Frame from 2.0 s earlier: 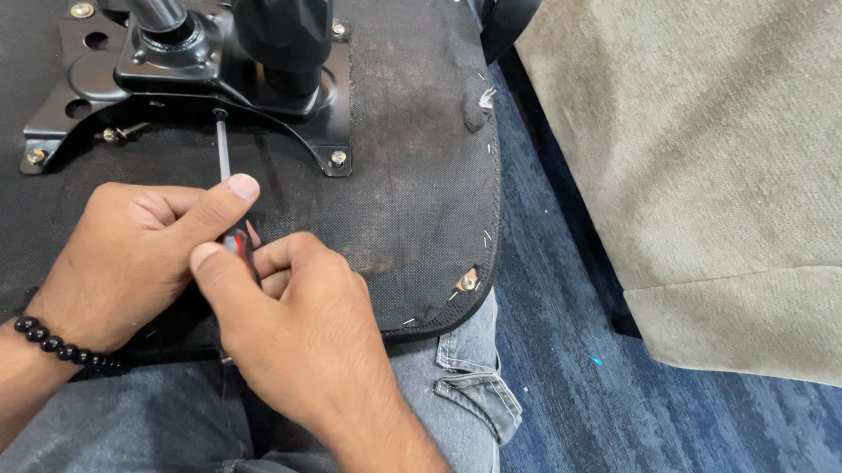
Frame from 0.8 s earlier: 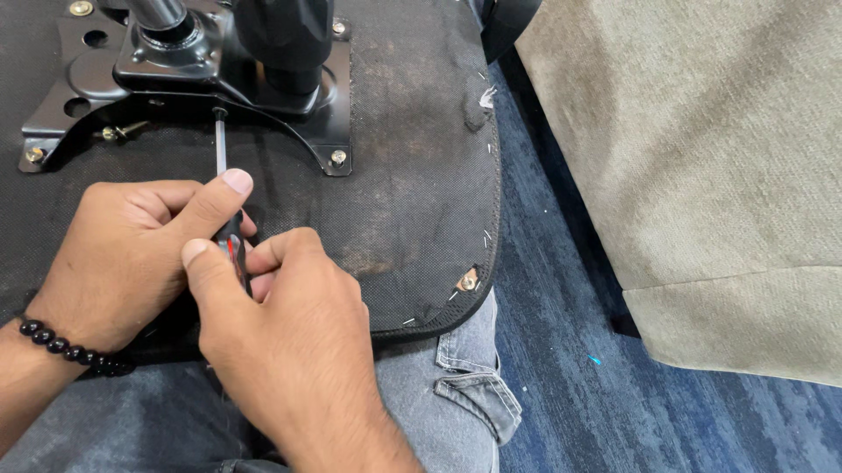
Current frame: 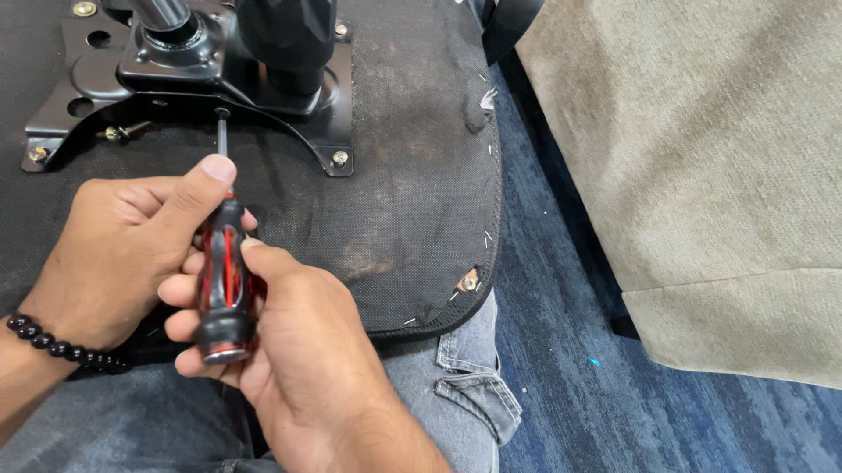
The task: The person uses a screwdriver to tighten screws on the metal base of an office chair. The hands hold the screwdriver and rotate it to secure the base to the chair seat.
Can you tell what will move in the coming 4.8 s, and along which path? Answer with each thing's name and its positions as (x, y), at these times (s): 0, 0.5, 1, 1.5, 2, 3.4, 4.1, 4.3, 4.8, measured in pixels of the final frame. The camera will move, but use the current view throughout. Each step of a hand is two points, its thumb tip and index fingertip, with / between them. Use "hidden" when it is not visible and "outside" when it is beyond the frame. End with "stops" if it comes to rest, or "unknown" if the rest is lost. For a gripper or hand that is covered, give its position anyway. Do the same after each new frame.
red and black screwdriver: (225, 250) (233, 250) (230, 248) (239, 244) (241, 247) (231, 249) (241, 237) (244, 248) (250, 254)
left hand: (218, 171)/(239, 230) (232, 182)/(235, 240) (229, 181)/(238, 243) (233, 189)/(223, 253) (234, 196)/(233, 253) (241, 203)/(252, 247) (235, 198)/(235, 248) (227, 204)/(228, 248) (222, 192)/(228, 235)
right hand: (243, 250)/(197, 276) (246, 223)/(197, 286) (229, 224)/(208, 294) (198, 246)/(239, 283) (197, 257)/(257, 288) (246, 222)/(243, 295) (224, 253)/(246, 321) (195, 262)/(258, 281) (243, 287)/(268, 267)

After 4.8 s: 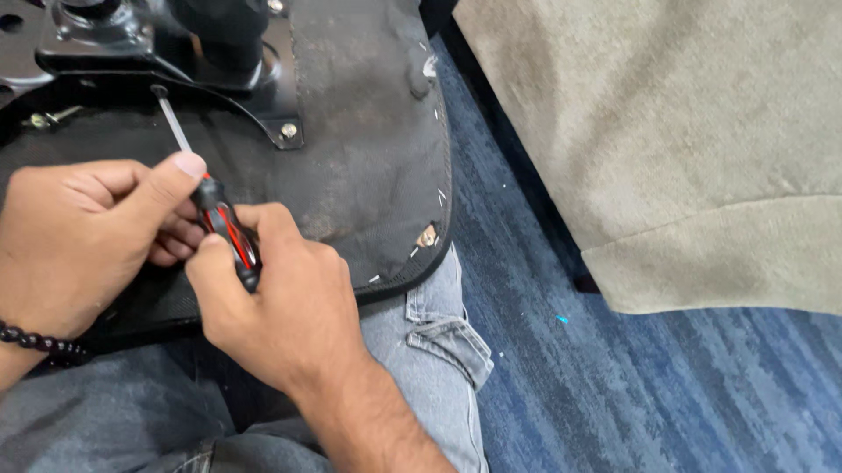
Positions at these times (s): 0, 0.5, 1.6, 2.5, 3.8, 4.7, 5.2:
red and black screwdriver: (221, 221) (216, 228) (226, 222) (165, 207) (200, 233) (200, 224) (206, 222)
left hand: (186, 162)/(197, 208) (174, 168)/(185, 212) (185, 152)/(198, 202) (90, 120)/(139, 181) (195, 168)/(203, 207) (185, 166)/(210, 240) (224, 169)/(240, 251)
right hand: (215, 246)/(240, 231) (200, 261)/(254, 241) (195, 237)/(253, 240) (133, 218)/(187, 237) (162, 281)/(241, 230) (250, 233)/(156, 262) (232, 220)/(178, 302)

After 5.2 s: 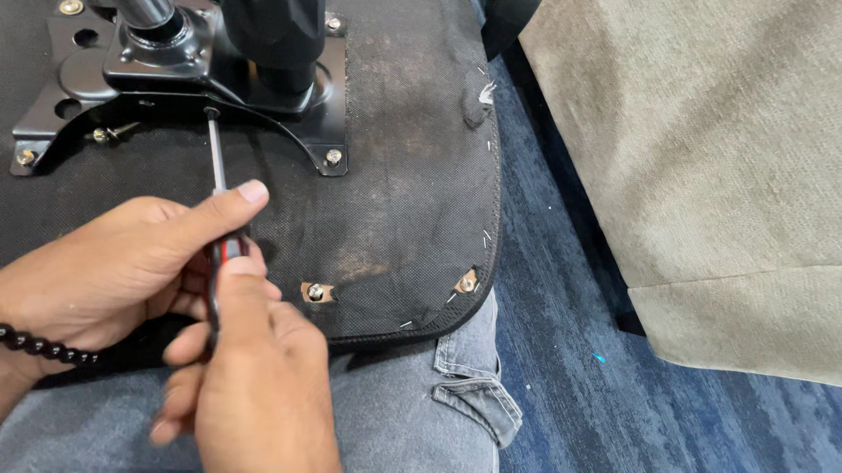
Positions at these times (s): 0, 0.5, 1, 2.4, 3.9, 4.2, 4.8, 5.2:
red and black screwdriver: (226, 250) (220, 249) (219, 256) (214, 250) (185, 276) (187, 276) (197, 273) (201, 272)
left hand: (249, 192)/(260, 276) (217, 173)/(239, 244) (236, 188)/(252, 246) (198, 170)/(195, 241) (214, 390)/(139, 162) (222, 381)/(137, 161) (227, 385)/(144, 168) (229, 385)/(144, 162)
right hand: (251, 252)/(189, 336) (257, 265)/(180, 340) (217, 263)/(191, 313) (152, 273)/(212, 321) (171, 242)/(207, 283) (163, 245)/(210, 284) (166, 243)/(198, 301) (192, 230)/(208, 282)

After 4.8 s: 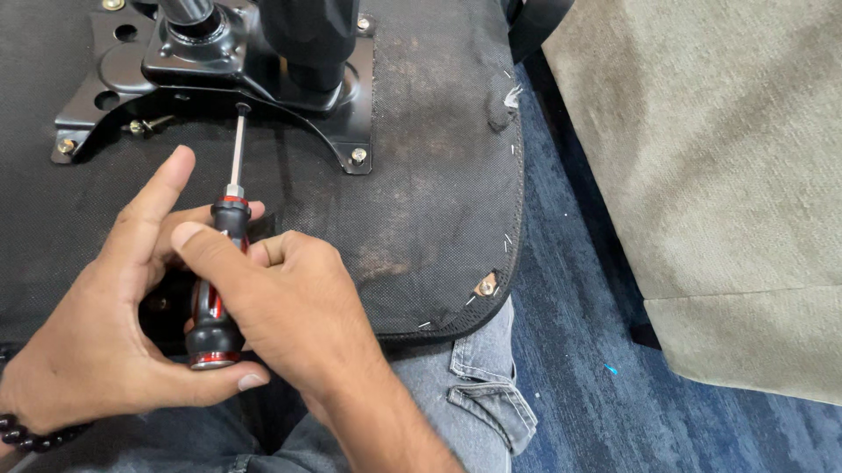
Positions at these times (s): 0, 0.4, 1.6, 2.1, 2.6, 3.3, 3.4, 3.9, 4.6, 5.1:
red and black screwdriver: (222, 263) (227, 262) (230, 256) (193, 258) (208, 267) (218, 266) (223, 252) (229, 252) (219, 266) (221, 266)
left hand: (247, 374)/(176, 158) (249, 374)/(177, 152) (223, 302)/(218, 190) (216, 421)/(194, 172) (253, 384)/(202, 171) (255, 389)/(212, 182) (261, 385)/(213, 182) (260, 383)/(216, 185) (250, 378)/(213, 183) (256, 378)/(214, 176)
right hand: (196, 233)/(222, 291) (221, 221)/(232, 272) (206, 232)/(245, 288) (211, 232)/(180, 270) (202, 228)/(184, 263) (213, 238)/(238, 271) (196, 246)/(244, 284) (205, 237)/(247, 266) (212, 236)/(210, 295) (199, 230)/(213, 290)

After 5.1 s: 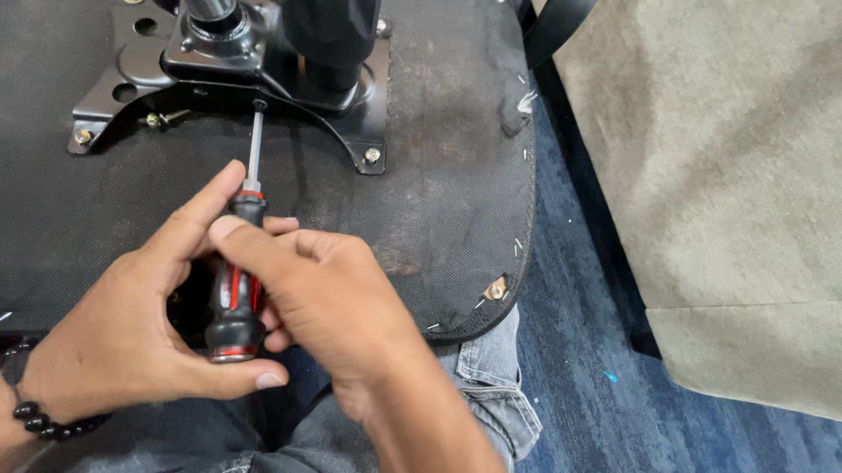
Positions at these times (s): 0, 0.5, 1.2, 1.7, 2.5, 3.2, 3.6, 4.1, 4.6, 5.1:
red and black screwdriver: (241, 260) (224, 240) (227, 244) (218, 243) (247, 257) (425, 239) (407, 201) (366, 52) outside (274, 7)
left hand: (269, 373)/(234, 170) (247, 370)/(216, 172) (241, 359)/(218, 171) (226, 356)/(216, 163) (252, 370)/(238, 184) (318, 216)/(312, 149) (363, 168)/(382, 133) (372, 164)/(370, 142) (347, 166)/(346, 151) (354, 173)/(344, 163)
right hand: (224, 224)/(233, 283) (200, 231)/(228, 299) (249, 185)/(197, 246) (242, 200)/(215, 269) (251, 183)/(228, 232) (406, 266)/(434, 208) (420, 215)/(453, 167) (372, 57)/(434, 9) outside outside

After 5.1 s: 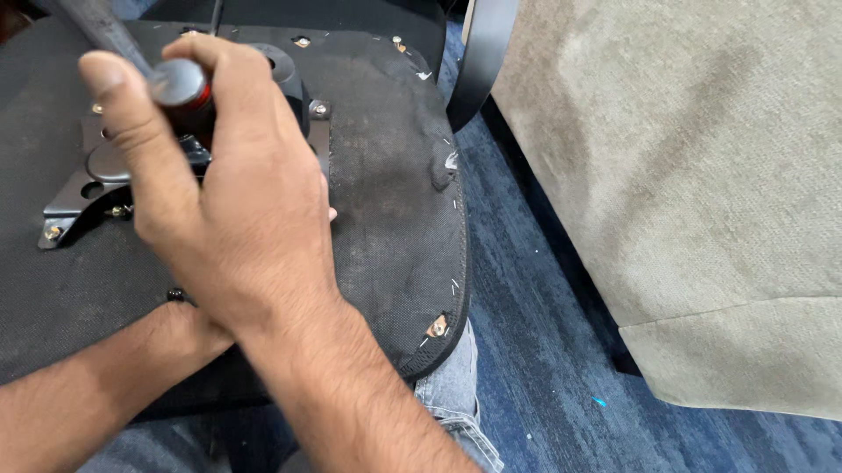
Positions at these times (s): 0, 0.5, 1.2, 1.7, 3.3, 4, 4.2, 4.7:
red and black screwdriver: (191, 112) (262, 83) (315, 36) (368, 43) hidden hidden hidden (276, 116)
left hand: (299, 228)/(291, 220) (306, 233)/(293, 226) (316, 226)/(304, 211) (320, 215)/(298, 191) (298, 210)/(284, 231) (297, 208)/(285, 224) (301, 204)/(286, 206) (310, 197)/(295, 216)
right hand: (98, 80)/(208, 77) (202, 31)/(220, 94) outside/(257, 6) outside/(301, 59) (202, 52)/(199, 89) (206, 40)/(196, 43) (197, 94)/(207, 100) (237, 135)/(305, 131)

